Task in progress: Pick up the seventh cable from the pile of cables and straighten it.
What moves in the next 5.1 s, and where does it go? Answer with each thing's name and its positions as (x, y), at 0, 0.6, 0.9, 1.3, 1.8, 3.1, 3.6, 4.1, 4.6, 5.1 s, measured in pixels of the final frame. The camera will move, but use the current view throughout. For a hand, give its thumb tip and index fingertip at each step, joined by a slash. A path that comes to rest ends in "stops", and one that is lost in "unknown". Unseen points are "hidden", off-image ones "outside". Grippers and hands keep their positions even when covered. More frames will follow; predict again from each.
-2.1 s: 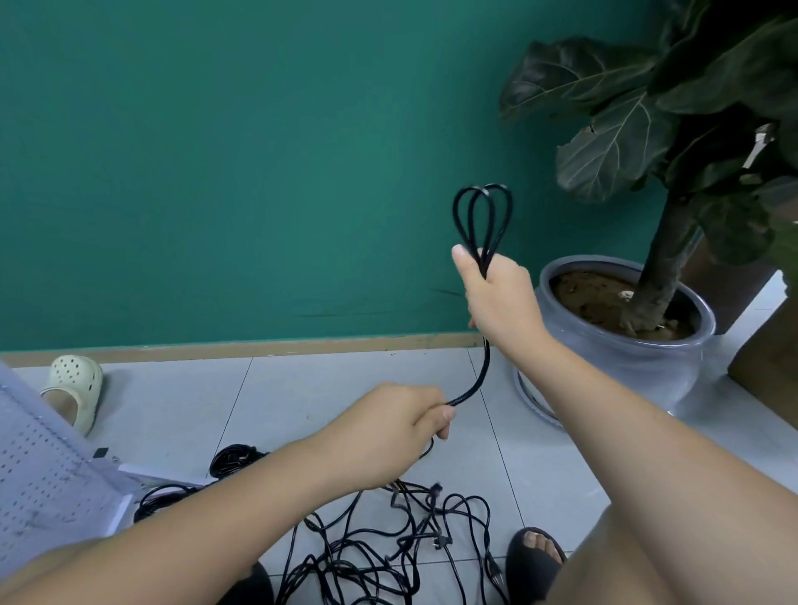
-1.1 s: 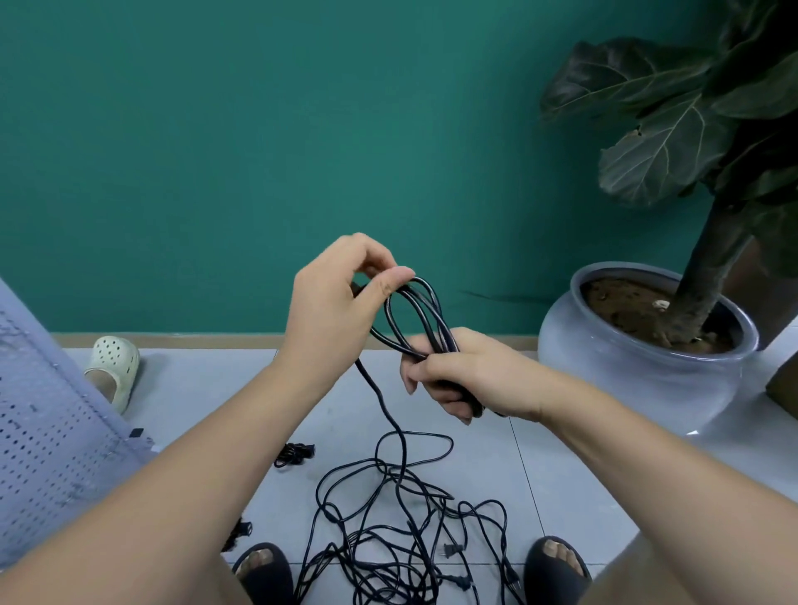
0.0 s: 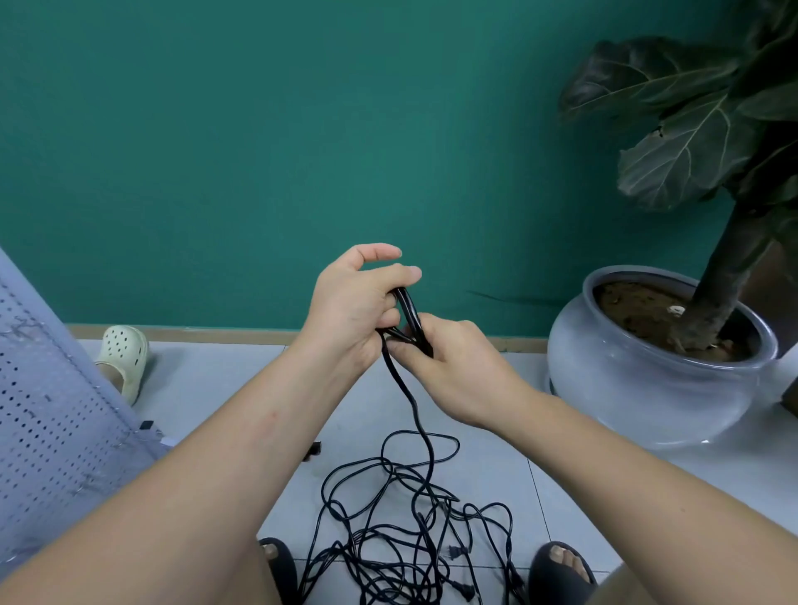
long black power cable: (418, 334) (402, 339) (409, 342) (488, 282) (563, 256) (444, 320) (445, 332) (425, 348) (411, 344) (441, 332)
left hand: (413, 281)/(396, 262) (410, 263)/(390, 258) (418, 249)/(401, 255) (456, 346)/(470, 352) (490, 435)/(493, 455) (426, 288)/(390, 272) (424, 266)/(414, 266) (404, 285)/(395, 268) (419, 242)/(402, 254) (406, 236)/(419, 268)
right hand: (394, 340)/(424, 357) (381, 356)/(399, 373) (387, 354)/(411, 382) (452, 286)/(474, 330) (538, 239)/(535, 279) (427, 301)/(451, 361) (410, 336)/(452, 380) (393, 367)/(392, 340) (398, 357)/(418, 377) (411, 339)/(431, 374)

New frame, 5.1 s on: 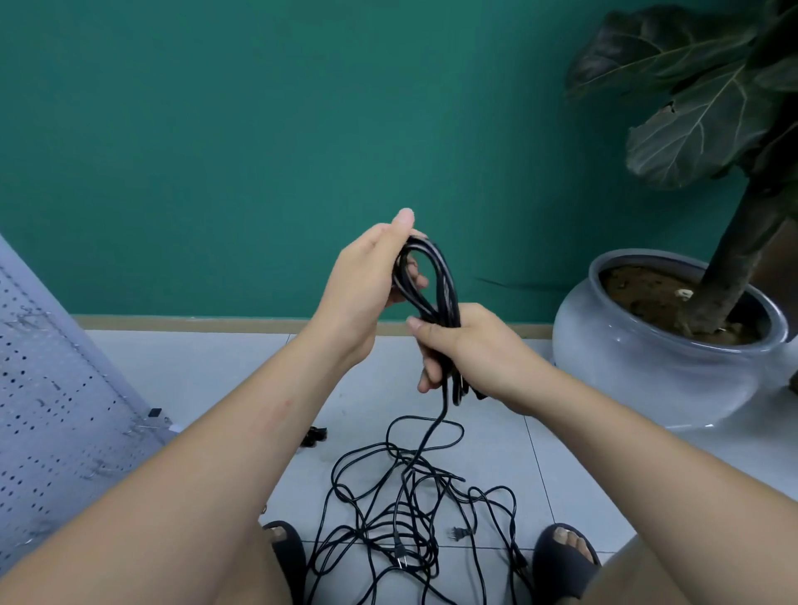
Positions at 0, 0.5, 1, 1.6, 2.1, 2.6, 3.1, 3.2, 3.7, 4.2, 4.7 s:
long black power cable: (445, 316) (528, 245) (568, 238) (471, 314) (451, 335) (456, 327) (427, 339) (439, 335) (435, 325) (544, 253) (596, 235)
left hand: (409, 218)/(421, 251) (476, 382)/(493, 391) (511, 407)/(495, 438) (461, 309)/(410, 302) (434, 296)/(415, 289) (428, 258)/(424, 255) (417, 264)/(406, 247) (425, 272)/(428, 255) (424, 244)/(419, 243) (479, 381)/(501, 382) (506, 421)/(512, 443)
right hand: (414, 323)/(435, 357) (493, 235)/(498, 276) (538, 223)/(539, 264) (455, 263)/(455, 335) (427, 361)/(459, 358) (423, 344)/(460, 352) (379, 366)/(399, 367) (395, 361)/(406, 365) (406, 332)/(416, 363) (498, 246)/(501, 279) (560, 223)/(555, 252)

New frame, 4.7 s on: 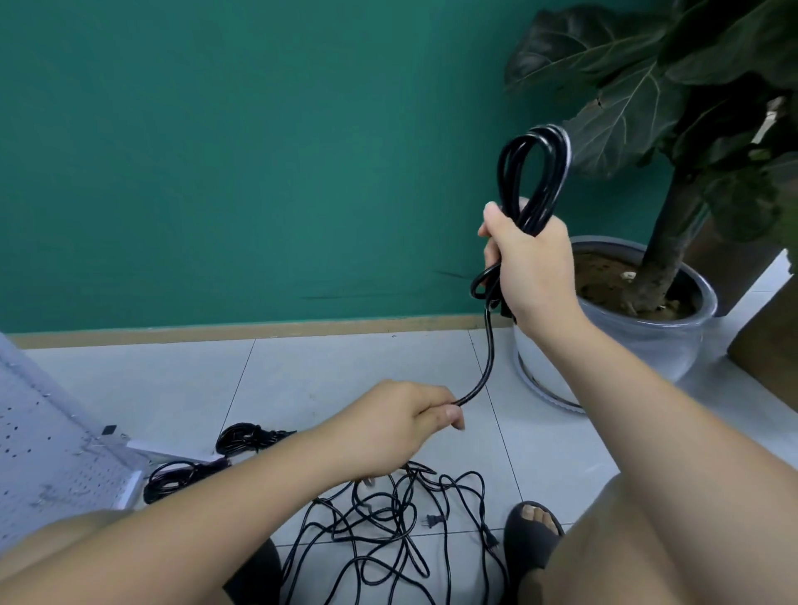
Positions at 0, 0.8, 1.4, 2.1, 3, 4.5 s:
long black power cable: (524, 222) (419, 312) (397, 338) (395, 321) (384, 324) (389, 318)
left hand: (453, 404)/(461, 425) (392, 303)/(358, 296) (374, 284)/(350, 276) (387, 266)/(368, 248) (366, 221)/(356, 237) (370, 308)/(351, 301)
right hand: (492, 211)/(489, 240) (381, 275)/(385, 328) (382, 365)/(405, 368) (374, 339)/(385, 346) (370, 360)/(383, 353) (354, 326)/(354, 338)

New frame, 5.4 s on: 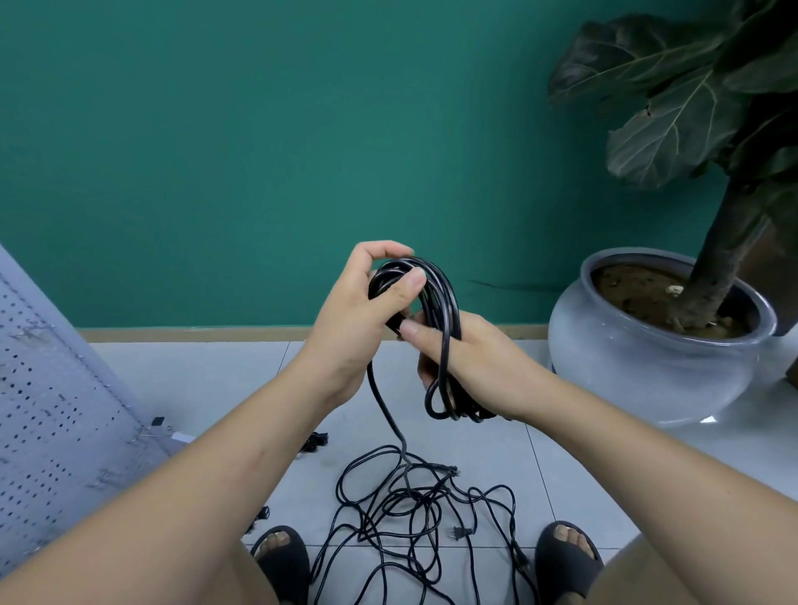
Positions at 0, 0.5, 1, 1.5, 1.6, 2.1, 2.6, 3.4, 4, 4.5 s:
long black power cable: (443, 329) (437, 319) (408, 347) (425, 331) (443, 313) (521, 254) (552, 236) (466, 301) (425, 338) (420, 334)
left hand: (420, 273)/(408, 258) (411, 259)/(390, 242) (421, 244)/(400, 255) (386, 220)/(413, 255) (383, 239)/(423, 270) (472, 418)/(486, 436) (484, 405)/(478, 436) (403, 276)/(382, 309) (400, 246)/(378, 272) (410, 232)/(388, 249)
right hand: (404, 321)/(419, 346) (396, 308)/(408, 346) (402, 409)/(400, 404) (397, 356)/(420, 372) (412, 336)/(432, 351) (481, 264)/(492, 284) (521, 237)/(538, 266) (440, 285)/(469, 345) (395, 364)/(432, 371) (394, 377)/(412, 367)

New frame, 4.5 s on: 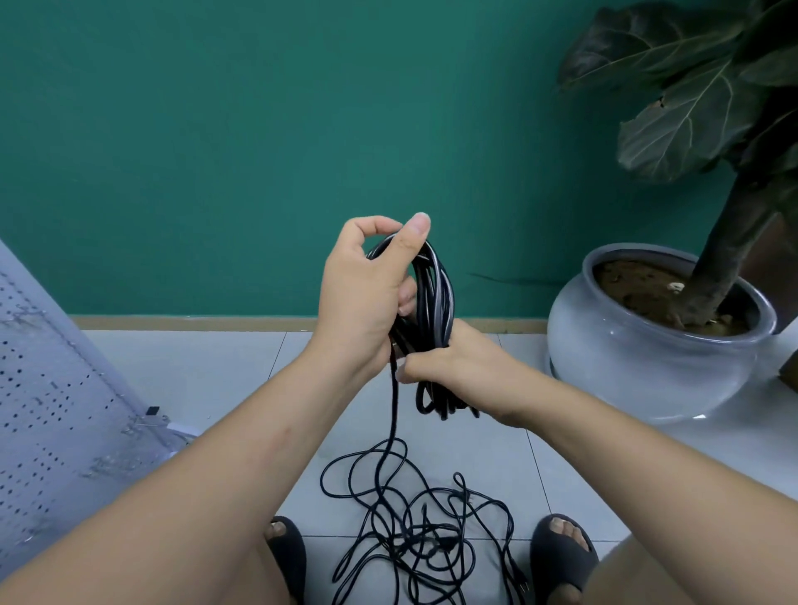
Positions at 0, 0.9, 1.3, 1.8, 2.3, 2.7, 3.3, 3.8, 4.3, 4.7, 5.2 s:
long black power cable: (429, 327) (513, 257) (558, 235) (484, 272) (435, 331) (436, 331) (424, 320) (441, 318) (498, 263) (552, 232) (512, 261)
left hand: (421, 221)/(397, 238) (471, 328)/(484, 331) (516, 431)/(517, 444) (450, 297)/(438, 316) (421, 278)/(395, 275) (426, 256)/(395, 253) (405, 222)/(420, 241) (414, 197)/(435, 238) (453, 295)/(462, 321) (484, 428)/(491, 445) (498, 381)/(488, 395)
right hand: (402, 370)/(419, 360) (483, 298)/(493, 303) (526, 260)/(534, 270) (462, 254)/(474, 312) (391, 346)/(441, 360) (421, 360)/(449, 356) (409, 353)/(433, 346) (419, 367)/(412, 361) (469, 292)/(470, 303) (522, 251)/(518, 259) (493, 275)/(514, 295)

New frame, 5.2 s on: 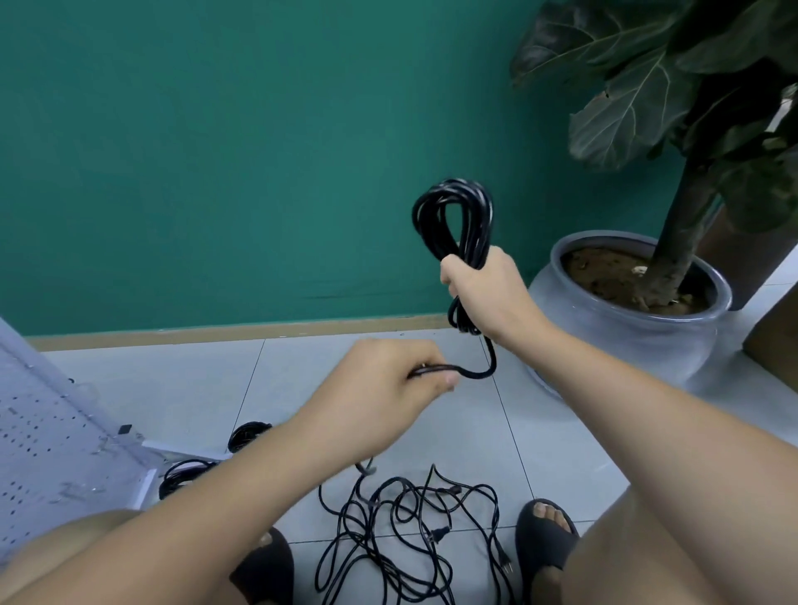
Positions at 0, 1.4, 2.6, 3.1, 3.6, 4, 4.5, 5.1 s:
long black power cable: (464, 254) (398, 323) (433, 274) (492, 232) (433, 280) (400, 323) (393, 350) (394, 321)
left hand: (454, 373)/(445, 388) (395, 247)/(361, 250) (401, 306)/(419, 334) (474, 423)/(474, 436) (405, 323)/(380, 332) (372, 304)/(337, 279) (390, 292)/(357, 269) (393, 252)/(396, 275)
right hand: (449, 270)/(471, 287) (381, 354)/(398, 356) (412, 315)/(409, 317) (457, 238)/(469, 272) (400, 272)/(433, 312) (353, 334)/(386, 362) (376, 375)/(399, 380) (374, 347)/(396, 350)

